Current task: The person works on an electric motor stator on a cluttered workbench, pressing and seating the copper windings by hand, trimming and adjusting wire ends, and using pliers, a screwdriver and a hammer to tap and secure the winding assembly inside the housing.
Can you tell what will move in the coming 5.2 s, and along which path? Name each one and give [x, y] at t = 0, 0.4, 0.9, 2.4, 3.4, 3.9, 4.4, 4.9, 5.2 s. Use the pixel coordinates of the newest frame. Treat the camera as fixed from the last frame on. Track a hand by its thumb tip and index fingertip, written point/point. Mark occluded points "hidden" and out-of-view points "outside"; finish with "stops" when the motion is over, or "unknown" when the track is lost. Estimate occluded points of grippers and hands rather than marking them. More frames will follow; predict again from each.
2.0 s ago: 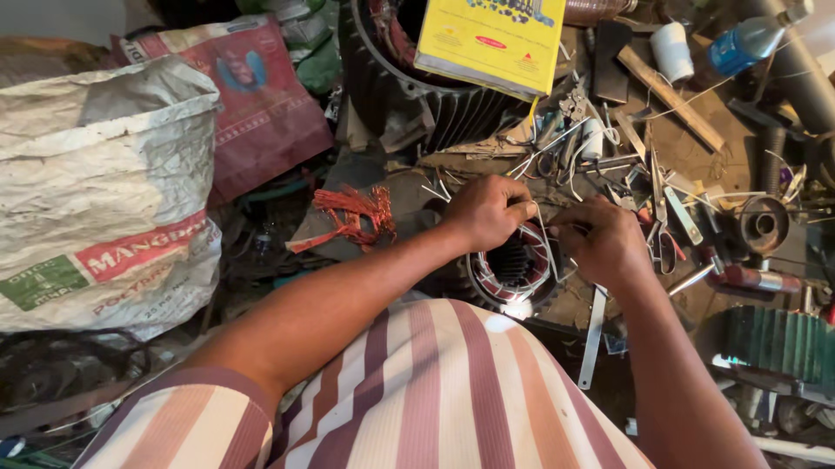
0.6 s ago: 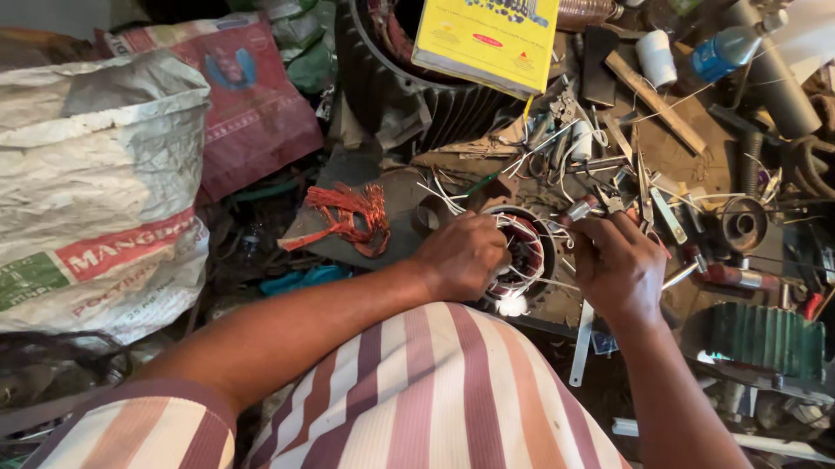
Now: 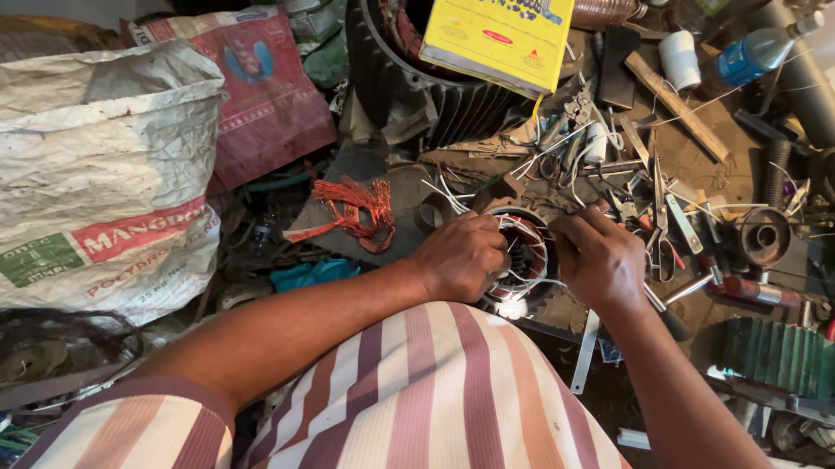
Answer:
small motor stator with copper windings: [514, 261] [523, 258] [532, 256] [530, 238] stops
white binding string: [538, 234] [556, 229] [565, 239] [555, 221] [555, 216] [559, 214] [548, 212] stops
left hand: [489, 278]/[494, 272] [499, 277]/[504, 272] [545, 242]/[541, 239] [510, 253]/[511, 252] [513, 253]/[520, 250] [511, 253]/[513, 246] [512, 252]/[515, 249] [511, 253]/[517, 248] [511, 258]/[510, 252]
right hand: [557, 232]/[554, 227] [581, 226]/[580, 217] [595, 249]/[594, 242] [574, 226]/[570, 215] [574, 217]/[570, 204] [577, 218]/[572, 211] [557, 222]/[558, 213] [570, 210]/[565, 202] [570, 211]/[571, 201]

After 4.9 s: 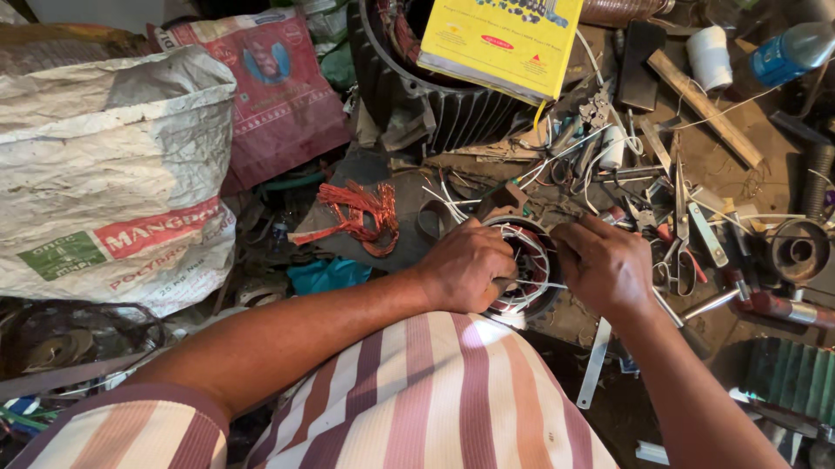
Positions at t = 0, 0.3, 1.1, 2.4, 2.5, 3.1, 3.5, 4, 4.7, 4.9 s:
small motor stator with copper windings: [517, 268] [517, 268] [481, 295] [480, 302] [482, 298] [503, 275] [519, 265] [530, 260] [488, 262] [478, 258]
white binding string: [538, 248] [538, 248] [542, 289] [509, 295] [511, 290] [547, 241] [563, 222] [576, 212] [533, 223] [521, 226]
left hand: [492, 287]/[500, 283] [492, 294]/[491, 287] [457, 339]/[470, 319] [457, 350]/[458, 337] [460, 344]/[460, 330] [528, 233]/[515, 232] [554, 195]/[548, 194] [570, 187]/[564, 185] [511, 189]/[509, 190] [493, 189]/[494, 188]
right hand: [560, 243]/[555, 234] [560, 245]/[560, 234] [540, 321]/[539, 316] [538, 312]/[537, 283] [540, 305]/[538, 281] [556, 246]/[557, 238] [570, 231]/[571, 230] [587, 230]/[591, 213] [616, 282]/[619, 286] [572, 279]/[583, 283]

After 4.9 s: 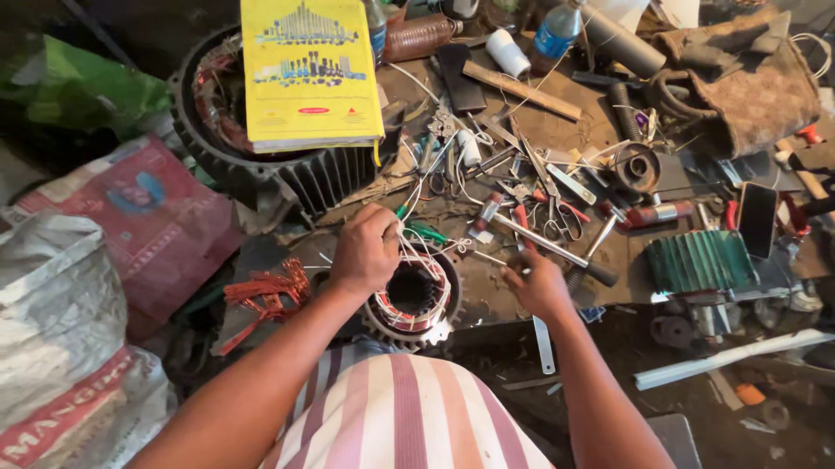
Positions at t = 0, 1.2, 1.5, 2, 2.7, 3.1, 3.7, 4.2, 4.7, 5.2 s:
small motor stator with copper windings: [411, 292] [425, 279] [427, 278] [425, 278] [424, 278] [428, 278] [427, 278] [427, 281] [420, 291] [417, 288]
white binding string: [433, 248] [453, 240] [450, 241] [447, 245] [448, 248] [448, 248] [440, 252] [439, 259] [428, 249] [426, 229]
left hand: [395, 227]/[395, 226] [420, 303]/[424, 296] [421, 305]/[422, 298] [423, 305]/[425, 302] [427, 304]/[428, 303] [431, 302]/[428, 303] [428, 307]/[427, 304] [421, 283]/[417, 282] [407, 248]/[407, 250] [410, 250]/[409, 249]
right hand: [502, 271]/[513, 269] [480, 238]/[475, 227] [473, 250]/[463, 236] [470, 258]/[460, 252] [474, 269]/[468, 265] [474, 270]/[467, 267] [460, 258]/[451, 254] [450, 238]/[442, 237] [442, 236]/[436, 229] [436, 228]/[429, 213]

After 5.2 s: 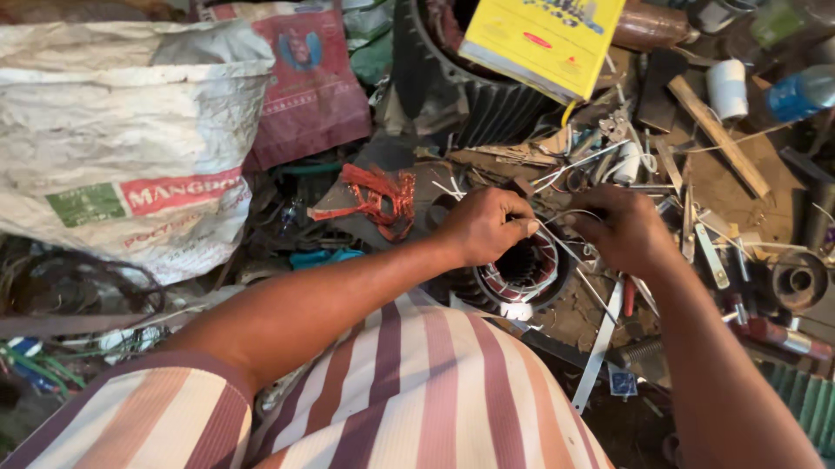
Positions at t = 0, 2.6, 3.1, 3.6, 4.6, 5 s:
white binding string: [558, 216] hidden hidden hidden [537, 231] [524, 244]

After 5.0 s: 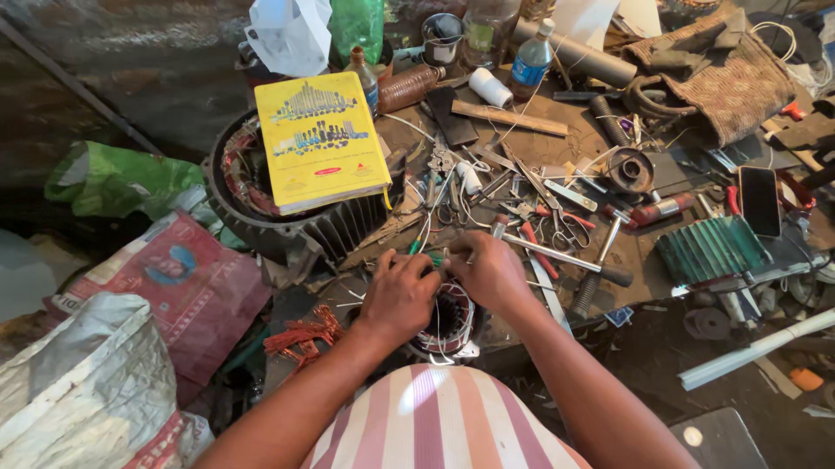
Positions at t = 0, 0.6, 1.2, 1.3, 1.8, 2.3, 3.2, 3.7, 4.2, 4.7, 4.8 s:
white binding string: [440, 293] [450, 269] [456, 281] [437, 306] [438, 317] [450, 292] [453, 273] [469, 278] [466, 270] [467, 307] [466, 308]
left hand: [430, 290]/[440, 279] [435, 289]/[443, 275] [431, 285]/[440, 271] [430, 286]/[438, 271] [427, 285]/[428, 259] [435, 285]/[426, 264] [428, 271]/[431, 261] [459, 272]/[457, 269] [454, 241]/[449, 238] [468, 281]/[460, 272] [459, 277]/[458, 274]
right hand: [449, 264]/[457, 257] [458, 317]/[470, 317] [454, 291]/[449, 313] [428, 330]/[432, 348] [419, 356]/[430, 362] [464, 271]/[466, 289] [488, 248]/[486, 275] [504, 311]/[502, 339] [503, 312]/[504, 342] stops

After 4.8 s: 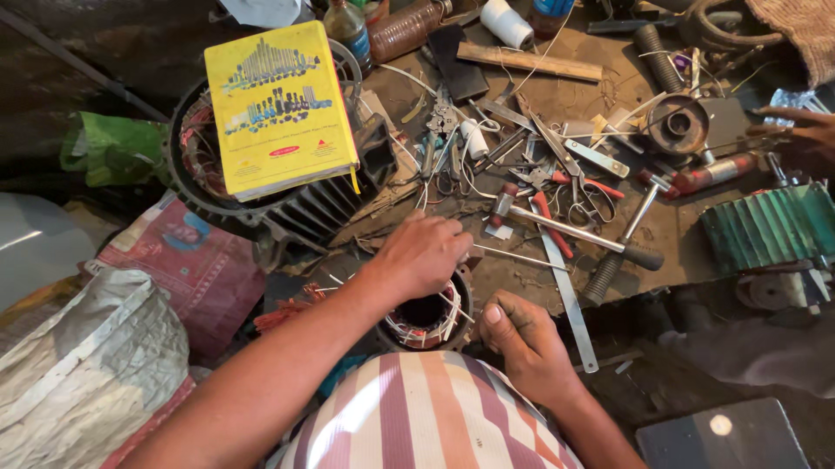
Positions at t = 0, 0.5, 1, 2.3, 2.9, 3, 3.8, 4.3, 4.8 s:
white binding string: [459, 293] [459, 294] [461, 303] [457, 306] [477, 332] [477, 332] [471, 307] [471, 294] [467, 292]
large steel scissors: [569, 168] [569, 168] [569, 168] [569, 168] [573, 167] [571, 163] [587, 197] [552, 351] [547, 342]
left hand: [457, 255]/[456, 252] [469, 256]/[451, 243] [462, 258]/[462, 252] [435, 311]/[440, 294] [444, 308]/[428, 309] [443, 303]/[430, 302] [457, 270]/[453, 272] [451, 257]/[438, 268] [449, 252]/[439, 266]
right hand: [488, 306]/[494, 338] [487, 304]/[491, 335] [486, 307]/[488, 335] [483, 296]/[476, 323] [575, 213]/[590, 191] [578, 211]/[591, 189] [592, 247]/[590, 238] [610, 390]/[596, 411] [600, 367]/[593, 394]

